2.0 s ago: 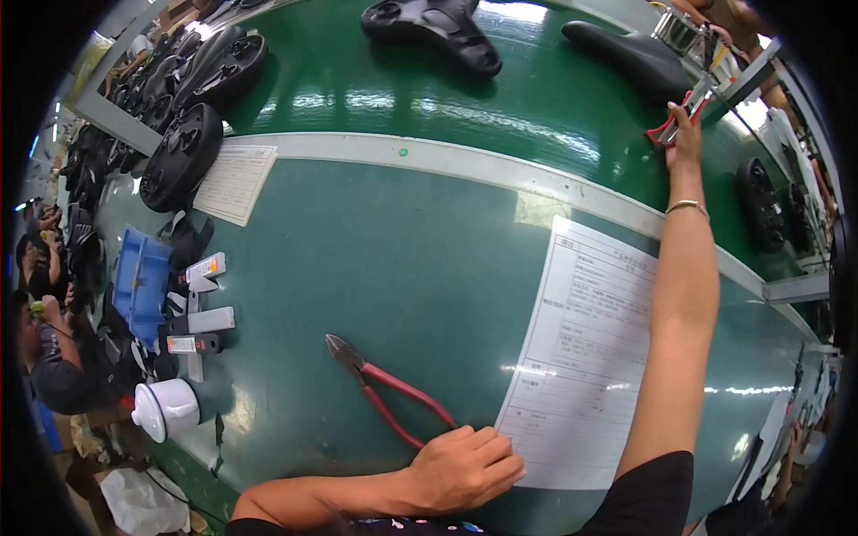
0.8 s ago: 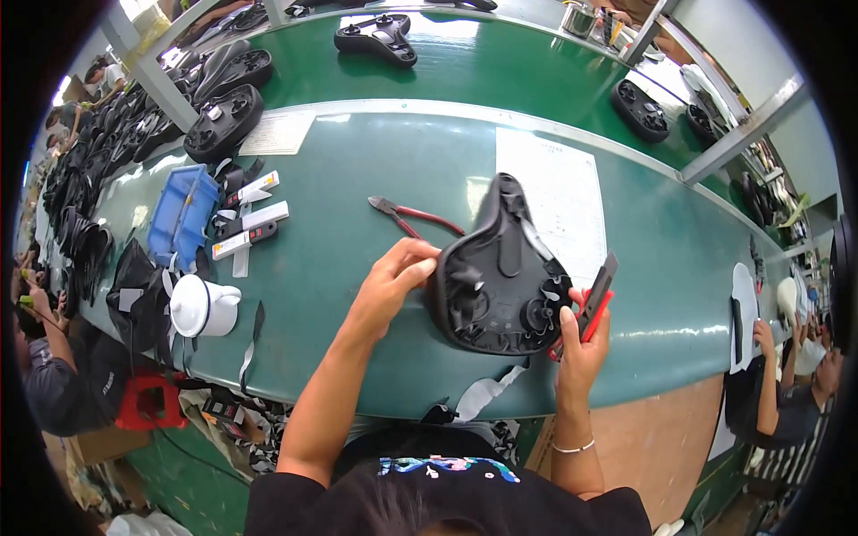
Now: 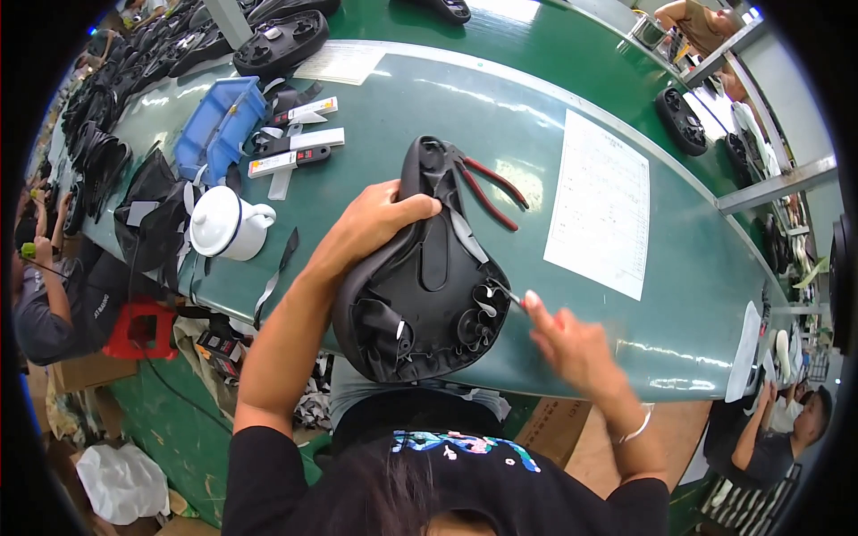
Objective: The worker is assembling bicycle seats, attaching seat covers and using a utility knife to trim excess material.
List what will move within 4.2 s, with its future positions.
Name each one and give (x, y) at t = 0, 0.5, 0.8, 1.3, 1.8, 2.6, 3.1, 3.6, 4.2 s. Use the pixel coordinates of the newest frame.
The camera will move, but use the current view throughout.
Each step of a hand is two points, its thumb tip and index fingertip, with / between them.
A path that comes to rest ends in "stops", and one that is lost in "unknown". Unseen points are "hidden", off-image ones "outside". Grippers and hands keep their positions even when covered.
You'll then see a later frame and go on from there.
red utility knife: (526, 307) (529, 296) (581, 242) (531, 292) (526, 264) (539, 315) (519, 299) (544, 374) (638, 199)
black bicycle seat: (422, 279) (412, 307) (433, 303) (432, 319) (449, 289) (446, 330) (442, 340) (438, 340) outside
black and grey cover strip: hidden hidden (522, 277) (490, 263) (480, 208) (203, 289) (392, 224) (377, 198) (470, 328)
left hand: (437, 208)/(431, 213) (372, 252)/(374, 248) (370, 263)/(337, 230) (487, 271)/(470, 268) (478, 217)/(475, 206) (110, 219)/(142, 294) (437, 212)/(435, 233) (362, 203)/(361, 190) (479, 306)/(497, 289)
right hand: (536, 340)/(524, 296) (509, 312)/(551, 267) (552, 272)/(563, 246) (534, 324)/(533, 278) (533, 296)/(538, 254) (564, 344)/(547, 304) (541, 333)/(522, 289) (529, 385)/(557, 343) (615, 207)/(631, 189)

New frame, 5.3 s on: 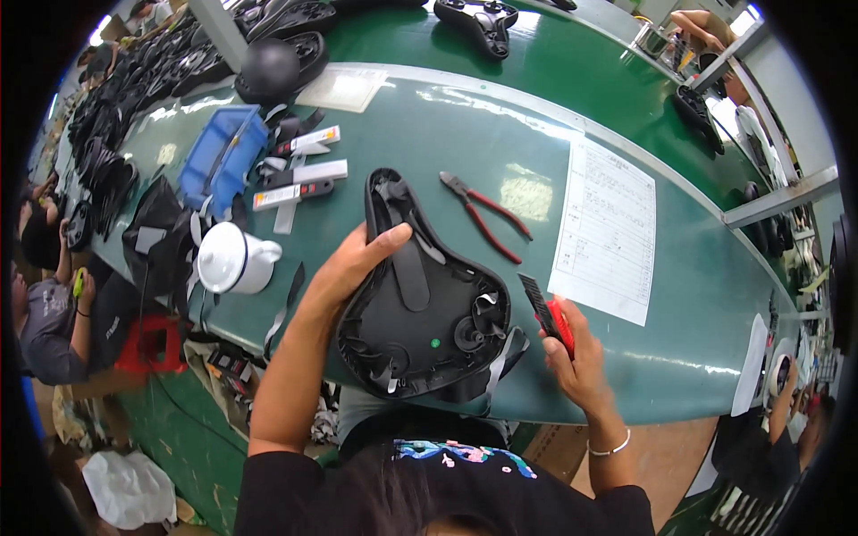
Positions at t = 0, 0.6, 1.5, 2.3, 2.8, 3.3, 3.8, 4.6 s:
red utility knife: (550, 319) (503, 378) (541, 347) (512, 315) (520, 290) (532, 351) (531, 382) (671, 488)
black bicycle seat: (418, 301) (412, 319) (419, 357) (443, 318) (460, 338) (454, 360) (453, 368) (429, 147)
black and grey cover strip: hidden hidden (455, 323) (485, 209) (356, 248) (388, 259) (428, 243) (365, 244)
left hand: (410, 225)/(411, 224) (395, 253)/(388, 249) (458, 323)/(456, 321) (462, 257)/(440, 260) (379, 260)/(423, 280) (349, 279)/(361, 276) (378, 139)/(403, 185) (395, 205)/(398, 216)
right hand: (533, 346)/(549, 300) (497, 401)/(515, 359) (524, 368)/(545, 316) (518, 345)/(526, 300) (538, 303)/(515, 275) (558, 376)/(539, 336) (530, 416)/(534, 373) (702, 459)/(724, 453)

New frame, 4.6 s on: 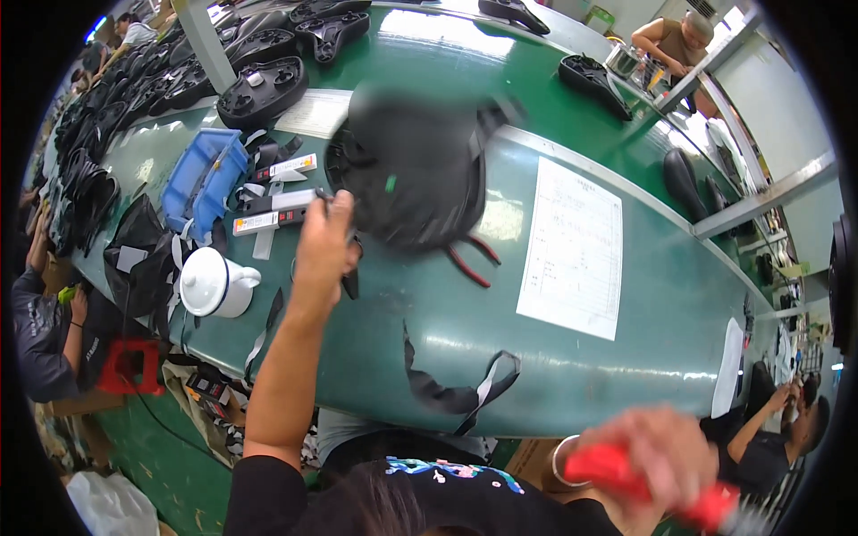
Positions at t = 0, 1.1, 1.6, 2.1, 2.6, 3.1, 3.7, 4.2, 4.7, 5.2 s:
red utility knife: (650, 482) (571, 85) (562, 104) (530, 305) (507, 341) (504, 343) (515, 340) (491, 347) (485, 343) (511, 377)
black bicycle seat: (409, 172) (378, 29) (378, 29) (378, 29) hidden hidden hidden hidden hidden hidden
black bicycle seat: (594, 84) (594, 84) (519, 52) (445, 310) (412, 330) (386, 366) (401, 375) (406, 363) (393, 338) (408, 382)
black and grey cover strip: hidden hidden hidden hidden hidden hidden (451, 301) (436, 284) (394, 264) (221, 304)
left hand: (377, 229)/(380, 239) (534, 333)/(525, 330) (536, 325)/(528, 325) (437, 256)/(441, 250) (422, 258)/(412, 251) (353, 310)/(353, 300) (454, 318)/(434, 327) (429, 280)/(421, 289) (359, 218)/(382, 241) (167, 257)/(216, 269)
right hand: (678, 453)/(701, 446) (561, 80)/(567, 75) (550, 99)/(554, 98) (516, 335)/(518, 307) (515, 374)/(497, 337) (479, 366)/(506, 317) (512, 358)/(518, 309) (494, 364)/(500, 322) (505, 371)/(496, 332) (526, 394)/(510, 355)

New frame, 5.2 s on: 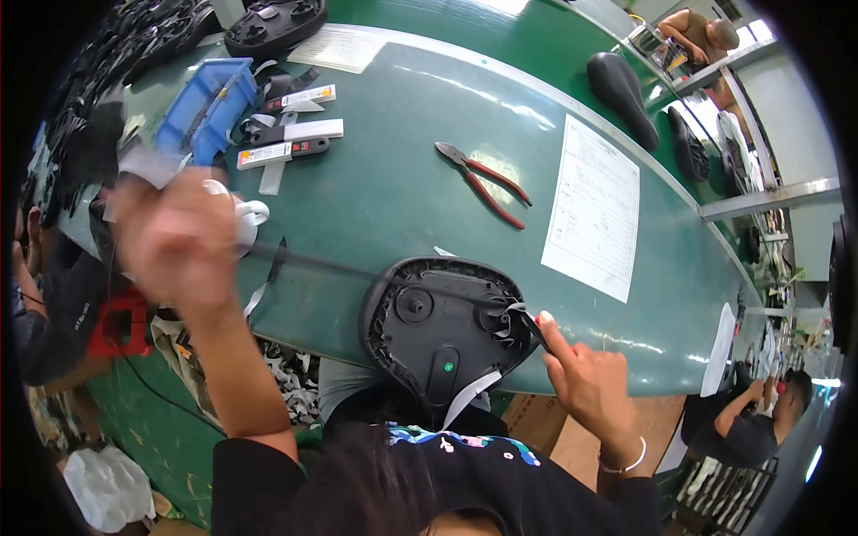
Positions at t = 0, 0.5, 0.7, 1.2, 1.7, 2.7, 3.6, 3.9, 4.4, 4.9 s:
red utility knife: (536, 331) (533, 333) (533, 374) (513, 362) (556, 260) (540, 253) (668, 164) (664, 239) (559, 293) (535, 292)
black bicycle seat: (445, 332) (442, 341) (453, 345) (435, 324) (411, 284) (426, 291) outside stops
black bicycle seat: (621, 96) (621, 96) (621, 96) (621, 96) (621, 96) (621, 96) (520, 20) (537, 19) (524, 305) (457, 291)
black bicycle seat: (688, 145) (688, 145) (688, 145) (688, 145) (688, 145) (688, 145) (648, 120) (664, 191) (610, 265) (610, 265)
black and grey cover strip: (221, 239) (458, 198) (359, 200) (309, 201) (362, 191) stops
left hand: (155, 183)/(219, 191) (456, 139)/(464, 162) (247, 139)/(266, 141) (247, 144)/(263, 136) (500, 329)/(465, 322) (406, 209)/(381, 216) (569, 68)/(579, 61) (437, 1)/outside (393, 214)/(396, 203) (449, 204)/(435, 201)
right hand: (549, 349)/(538, 308) (541, 368)/(542, 324) (524, 400)/(539, 357) (515, 382)/(526, 339) (540, 289)/(566, 251) (533, 270)/(541, 242) (666, 156)/(669, 157) (665, 228)/(667, 226) (540, 311)/(556, 283) (535, 318)/(520, 286)

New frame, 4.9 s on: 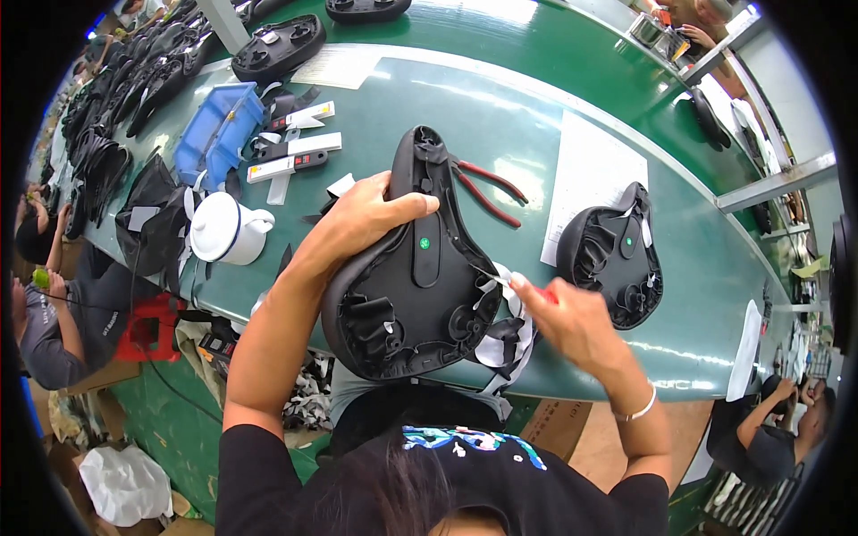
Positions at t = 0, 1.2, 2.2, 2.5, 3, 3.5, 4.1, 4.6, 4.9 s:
red utility knife: (531, 289) (538, 313) (508, 294) (484, 282) (480, 292) (477, 254) (483, 259) (525, 316) (537, 320)
black bicycle seat: (413, 279) (387, 330) (397, 299) (406, 294) (408, 285) (411, 278) (417, 253) (444, 334) (444, 361)
black and grey cover strip: hidden hidden (443, 222) (427, 207) (384, 200) (429, 221) (381, 187) (180, 283) (474, 317)
left hand: (429, 204)/(423, 203) (456, 288)/(434, 286) (442, 215)/(430, 224) (416, 179)/(416, 194) (347, 159)/(355, 175) (411, 220)/(407, 214) (332, 147)/(371, 164) (95, 227)/(112, 282) (484, 332)/(484, 316)
right hand: (534, 317)/(513, 284) (528, 340)/(541, 288) (501, 317)/(509, 269) (493, 318)/(489, 269) (488, 327)/(492, 281) (485, 278)/(484, 234) (512, 292)/(497, 252) (550, 347)/(534, 301) (550, 348)/(539, 300)

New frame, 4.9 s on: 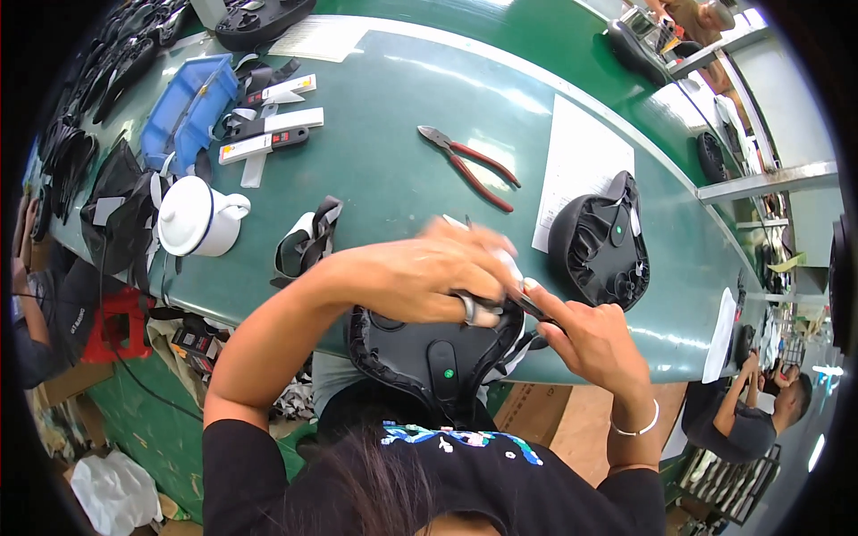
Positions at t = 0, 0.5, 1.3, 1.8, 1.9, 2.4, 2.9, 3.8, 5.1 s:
red utility knife: (531, 307) (533, 359) (679, 119) (585, 35) (579, 25) (622, 55) (436, 351) (487, 347) (497, 321)
black bicycle seat: (432, 348) outside stops
black bicycle seat: (637, 52) (637, 52) (637, 52) (637, 52) outside outside (465, 207) (389, 292) (409, 308)
black and grey cover strip: (472, 307) (350, 150) (478, 306) hidden hidden hidden hidden hidden hidden
black and grey cover strip: hidden hidden hidden hidden hidden hidden hidden (475, 289) (392, 191)
left hand: (487, 324)/(487, 307) (384, 127)/(369, 110) (555, 237)/(521, 232) (555, 240)/(531, 240) (553, 238)/(530, 238) (553, 216)/(534, 220) (440, 155)/(438, 155) (349, 245)/(351, 239) (419, 182)/(426, 220)
right hand: (544, 335)/(534, 287) (519, 380)/(544, 337) (656, 119)/(660, 115) (586, 20)/(579, 26) (582, 11)/(580, 17) (616, 42)/(617, 42) (466, 350)/(442, 322) (485, 373)/(502, 328) (499, 349)/(509, 299)

